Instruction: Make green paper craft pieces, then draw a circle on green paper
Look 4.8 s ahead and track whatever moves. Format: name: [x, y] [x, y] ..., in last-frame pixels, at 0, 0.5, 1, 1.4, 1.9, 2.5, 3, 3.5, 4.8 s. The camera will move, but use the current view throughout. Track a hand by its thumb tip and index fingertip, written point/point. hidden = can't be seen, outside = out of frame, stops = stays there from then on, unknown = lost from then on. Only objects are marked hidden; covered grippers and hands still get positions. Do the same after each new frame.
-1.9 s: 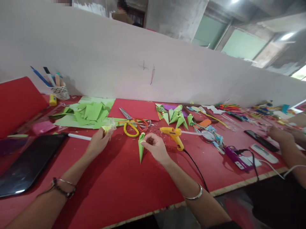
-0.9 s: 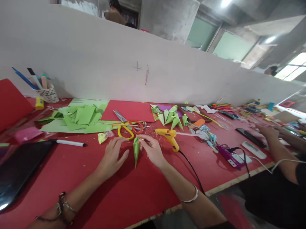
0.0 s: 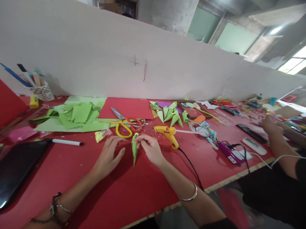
tiny pale yellow piece: hidden [137, 142] [135, 144] [135, 144] [135, 145] [135, 145] [136, 143] [131, 149] [128, 151]
left hand: [123, 148]/[126, 142] [122, 147]/[125, 142] [123, 148]/[126, 142] [125, 149]/[128, 145] [124, 149]/[127, 143] [123, 150]/[127, 145] [123, 150]/[127, 145] [128, 153]/[132, 147] [128, 152]/[132, 148]
right hand: [141, 141]/[136, 143] [137, 144]/[133, 144] [136, 144]/[131, 143] [136, 144]/[130, 143] [136, 145]/[133, 145] [135, 147]/[134, 146] [137, 143]/[133, 141] [130, 151]/[130, 139] [131, 153]/[128, 145]

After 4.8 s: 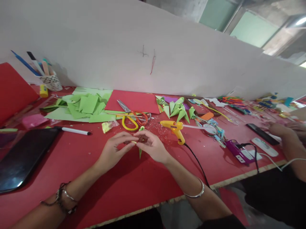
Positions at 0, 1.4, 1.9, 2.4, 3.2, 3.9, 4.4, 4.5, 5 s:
green paper cone: [141, 149] [141, 149] [141, 149] [141, 139] [133, 132] [134, 134] stops
tiny pale yellow piece: [134, 142] [145, 130] [146, 129] [146, 129] [149, 130] [145, 132] stops
left hand: [134, 143]/[138, 140] [134, 142]/[131, 150] [133, 137]/[135, 155] [141, 143]/[136, 134] [135, 134]/[134, 137] [136, 138]/[136, 137] [137, 139]/[137, 139] stops
right hand: [137, 145]/[134, 137] [147, 133]/[145, 130] [136, 142]/[132, 141] [148, 130]/[146, 132] [150, 131]/[147, 128] [146, 133]/[145, 132] stops

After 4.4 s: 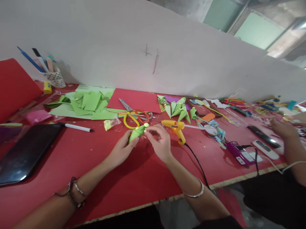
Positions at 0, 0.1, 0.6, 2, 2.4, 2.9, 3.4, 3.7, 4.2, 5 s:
green paper cone: [137, 133] [137, 133] [137, 133] [137, 134] [137, 134] [136, 134] [142, 138] [140, 138] [139, 144] hidden
small clear bag of yellow pieces: [111, 123] [111, 123] [111, 123] [111, 123] [111, 123] [111, 123] [113, 125] [114, 126] [132, 132] [134, 134]
left hand: [138, 137]/[139, 137] [138, 137]/[138, 139] [138, 137]/[138, 139] [137, 134]/[137, 145] [136, 133]/[135, 144] [136, 135]/[139, 144] [126, 129]/[124, 123] [116, 129]/[113, 120] [132, 136]/[133, 123] [134, 134]/[133, 136]
right hand: [148, 131]/[145, 131] [147, 132]/[145, 131] [148, 132]/[145, 131] [145, 136]/[140, 126] [144, 137]/[139, 126] [140, 137]/[138, 131] [141, 136]/[141, 131] [139, 140]/[143, 131] [142, 137]/[135, 131] [138, 143]/[131, 135]

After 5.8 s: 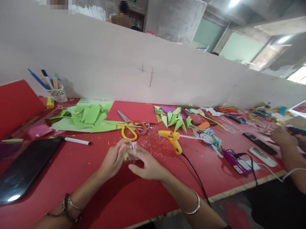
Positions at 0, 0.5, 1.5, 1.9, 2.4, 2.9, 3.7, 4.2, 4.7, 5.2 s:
left hand: [126, 145]/[132, 145] [126, 147]/[132, 149] [128, 145]/[129, 156] [127, 147]/[127, 159] [128, 146]/[128, 157] [128, 144]/[130, 153] [126, 144]/[126, 153] [126, 144]/[128, 153] [135, 156]/[135, 152] [135, 156]/[135, 158]
right hand: [130, 167]/[123, 150] [130, 172]/[119, 156] [131, 166]/[124, 154] [130, 169]/[124, 163] [133, 165]/[124, 160] [138, 153]/[131, 157] [139, 149]/[133, 149] [135, 156]/[132, 150] [134, 157]/[130, 153] [136, 157]/[132, 157]

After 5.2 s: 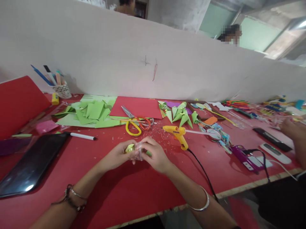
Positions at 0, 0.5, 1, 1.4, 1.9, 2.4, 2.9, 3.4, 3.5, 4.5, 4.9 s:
small clear bag of yellow pieces: [134, 150] [135, 146] [134, 149] [134, 148] [132, 146] [116, 133] [111, 136] stops
tiny pale yellow piece: hidden hidden hidden hidden hidden [147, 139] [143, 143] hidden hidden [135, 138] [137, 140]
left hand: [140, 152]/[139, 153] [138, 145]/[139, 149] [140, 147]/[139, 152] [139, 148]/[140, 151] [137, 144]/[137, 143] [120, 132]/[117, 132] [129, 138]/[129, 132] [140, 148]/[140, 148] [139, 146]/[138, 146] [133, 140]/[134, 139] [135, 142]/[138, 139]
right hand: [141, 152]/[137, 153] [143, 145]/[139, 142] [141, 149]/[137, 149] [141, 148]/[139, 150] [145, 143]/[140, 142] [147, 140]/[143, 137] [143, 145]/[141, 140] [140, 149]/[142, 142] [139, 150]/[141, 141] [140, 152]/[135, 143] [139, 152]/[135, 142]

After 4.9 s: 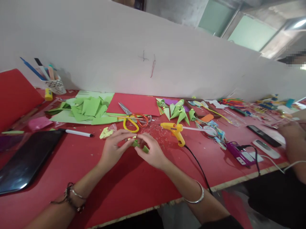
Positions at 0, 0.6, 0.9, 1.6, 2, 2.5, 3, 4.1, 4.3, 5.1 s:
tiny pale yellow piece: [134, 137] [130, 134] [137, 141] [133, 136] [137, 141] [138, 133] [145, 135] hidden hidden hidden
left hand: [132, 139]/[136, 135] [127, 136]/[132, 134] [134, 142]/[139, 140] [131, 137]/[134, 136] [138, 143]/[139, 141] [128, 134]/[139, 134] [130, 136]/[144, 138] [131, 140]/[137, 136] [133, 143]/[139, 137] [129, 139]/[131, 138]
right hand: [137, 148]/[133, 139] [136, 147]/[133, 139] [137, 145]/[137, 136] [138, 143]/[138, 137] [139, 142]/[136, 140] [140, 141]/[139, 131] [147, 135]/[144, 134] [133, 150]/[131, 145] [134, 152]/[132, 150] [136, 153]/[126, 143]

